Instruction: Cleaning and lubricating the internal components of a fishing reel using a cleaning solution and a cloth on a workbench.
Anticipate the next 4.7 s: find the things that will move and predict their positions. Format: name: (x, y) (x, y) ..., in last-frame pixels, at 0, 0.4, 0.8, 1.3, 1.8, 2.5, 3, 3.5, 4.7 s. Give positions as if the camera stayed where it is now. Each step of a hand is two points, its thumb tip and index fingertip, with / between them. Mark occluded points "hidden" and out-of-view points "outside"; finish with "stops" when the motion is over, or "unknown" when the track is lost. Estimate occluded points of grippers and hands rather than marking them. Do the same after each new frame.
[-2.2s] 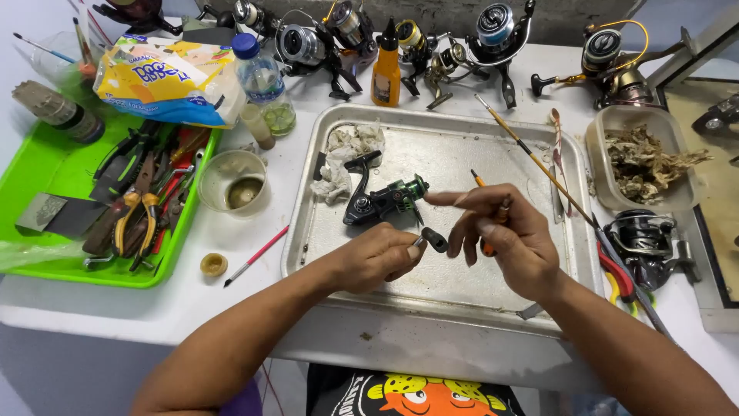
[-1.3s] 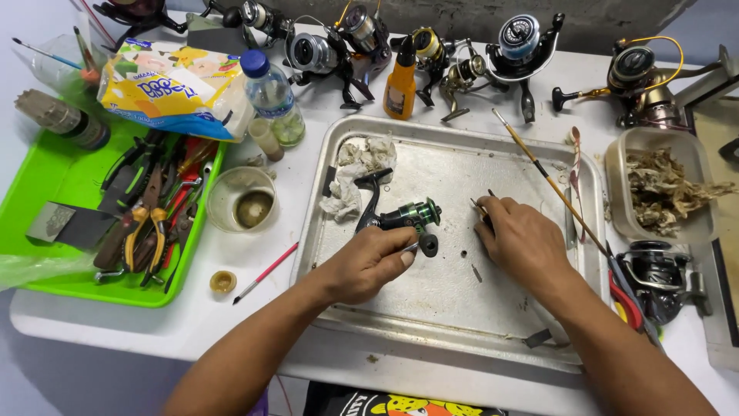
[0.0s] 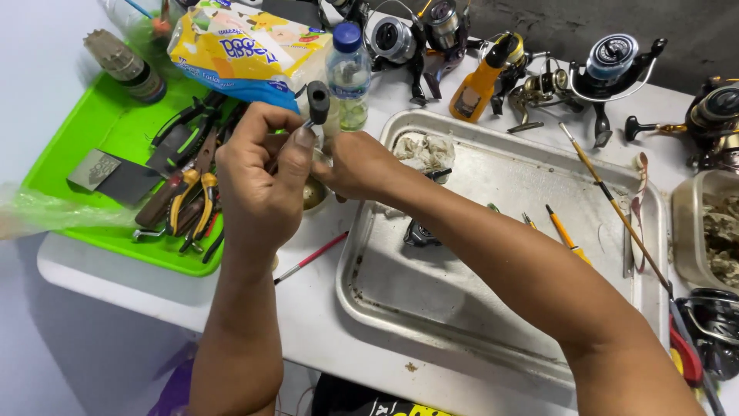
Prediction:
reel handle with black knob: (316, 106) (319, 113) (387, 201) (523, 293) (543, 290) (520, 277) stops
clear round plastic cup: (312, 187) (316, 188) (415, 179) (589, 210) (623, 222) (623, 226) (612, 233) stops
left hand: (305, 126)/(309, 137) (303, 134)/(309, 146) (375, 210)/(375, 207) (506, 296)/(496, 291) (525, 296)/(514, 289) (508, 285)/(491, 289) (505, 285)/(497, 282) stops
right hand: (303, 163)/(321, 163) (326, 159)/(328, 167) (436, 163)/(430, 160) (611, 201)/(603, 171) (644, 218)/(636, 190) (638, 230)/(643, 196) (628, 239)/(633, 208) (628, 244)/(640, 214) (626, 247)/(642, 220)

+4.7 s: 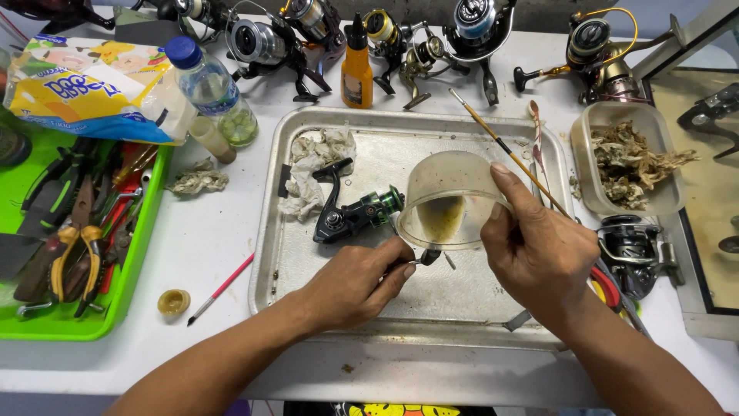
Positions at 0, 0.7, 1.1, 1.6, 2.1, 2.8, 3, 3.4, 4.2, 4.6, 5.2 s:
clear round plastic cup: (453, 200) (453, 200) (453, 200) (452, 199) (453, 200) (453, 214) (437, 247) (426, 272) stops
left hand: (411, 271)/(409, 268) (412, 271)/(409, 268) (411, 271)/(409, 267) (412, 272)/(409, 269) (413, 273)/(410, 270) (408, 275)/(415, 269) (398, 263)/(408, 255) (407, 273)/(415, 264) stops
right hand: (500, 204)/(504, 175) (504, 206)/(505, 174) (505, 205)/(505, 175) (503, 206)/(504, 175) (506, 205)/(506, 176) (482, 208)/(471, 196) (458, 229)/(449, 216) (442, 250)/(434, 236) (471, 273)/(439, 213) (472, 270)/(433, 210) (476, 257)/(431, 215)

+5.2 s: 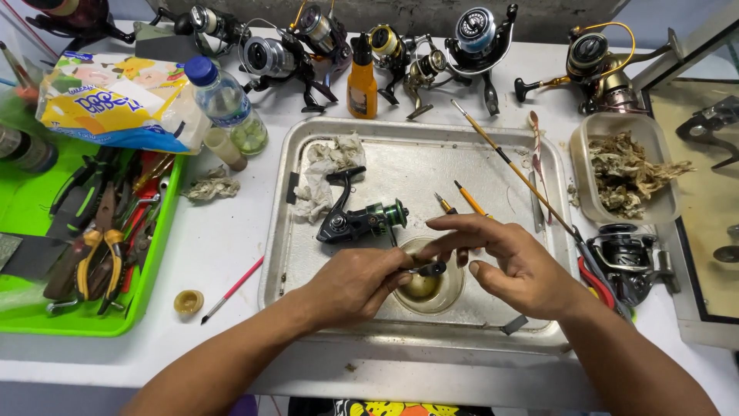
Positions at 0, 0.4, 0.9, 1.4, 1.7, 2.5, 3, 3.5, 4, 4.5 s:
right hand: (468, 264)/(428, 225) (477, 262)/(435, 223) (480, 263)/(442, 224) (471, 275)/(428, 230) (471, 270)/(431, 229) (474, 269)/(437, 227) (474, 267)/(436, 227) (476, 256)/(448, 223) (474, 265)/(444, 226) (469, 264)/(433, 223)

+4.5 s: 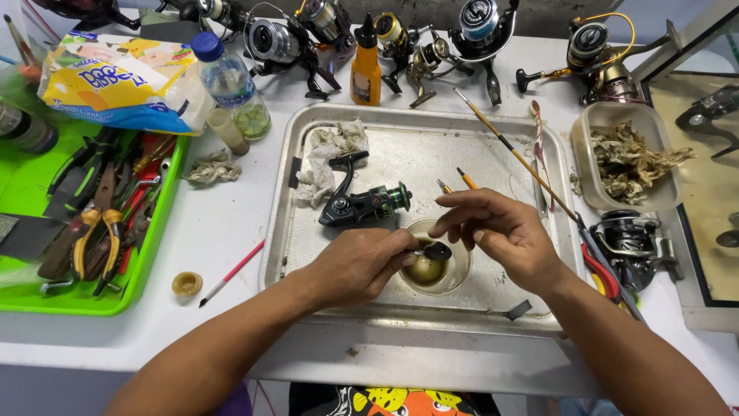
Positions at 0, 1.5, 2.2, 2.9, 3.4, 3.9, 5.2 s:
right hand: (474, 239)/(438, 198) (473, 234)/(439, 199) (485, 218)/(454, 203) (482, 230)/(439, 211) (480, 231)/(438, 211) (480, 233)/(438, 212) (477, 238)/(437, 210)

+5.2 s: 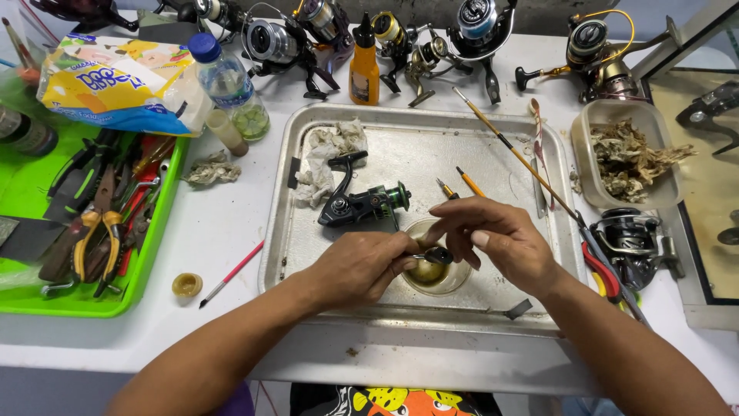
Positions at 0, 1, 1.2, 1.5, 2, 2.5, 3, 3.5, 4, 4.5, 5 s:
right hand: (475, 237)/(435, 209) (479, 235)/(443, 210) (476, 238)/(434, 210) (476, 234)/(434, 210) (475, 233)/(440, 214) (478, 227)/(445, 210) (480, 225)/(449, 211) (435, 261)/(430, 239) (433, 260)/(447, 249) (449, 258)/(439, 256) (445, 267)/(459, 267)

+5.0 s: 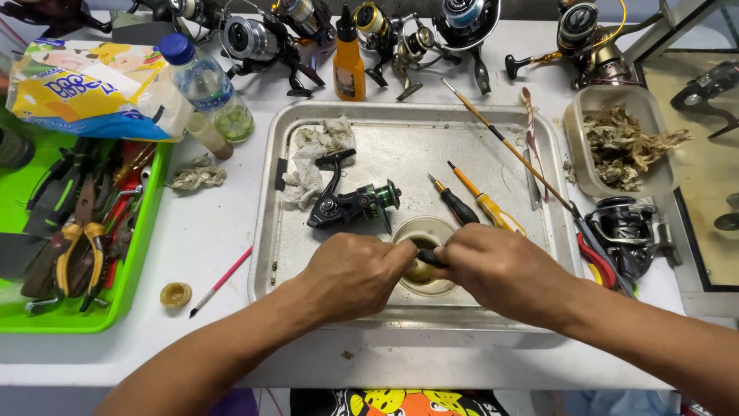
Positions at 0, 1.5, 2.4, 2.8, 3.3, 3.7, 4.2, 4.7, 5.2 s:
reel handle with black knob: (427, 257) (427, 242) (421, 242) (418, 242) (417, 239) (423, 244) (416, 230) (422, 237) (420, 238)
left hand: (402, 263)/(405, 263) (403, 257)/(406, 255) (400, 246)/(399, 248) (399, 246)/(398, 248) (398, 242)/(397, 247) (404, 247)/(401, 256) (396, 236)/(396, 245) (400, 241)/(399, 251) (400, 241)/(400, 248)
right hand: (436, 267)/(451, 266) (433, 245)/(439, 232) (464, 247)/(442, 199) (461, 257)/(438, 205) (466, 270)/(437, 202) (453, 278)/(429, 202) (467, 269)/(437, 195) (462, 283)/(430, 192) (457, 273)/(445, 190)

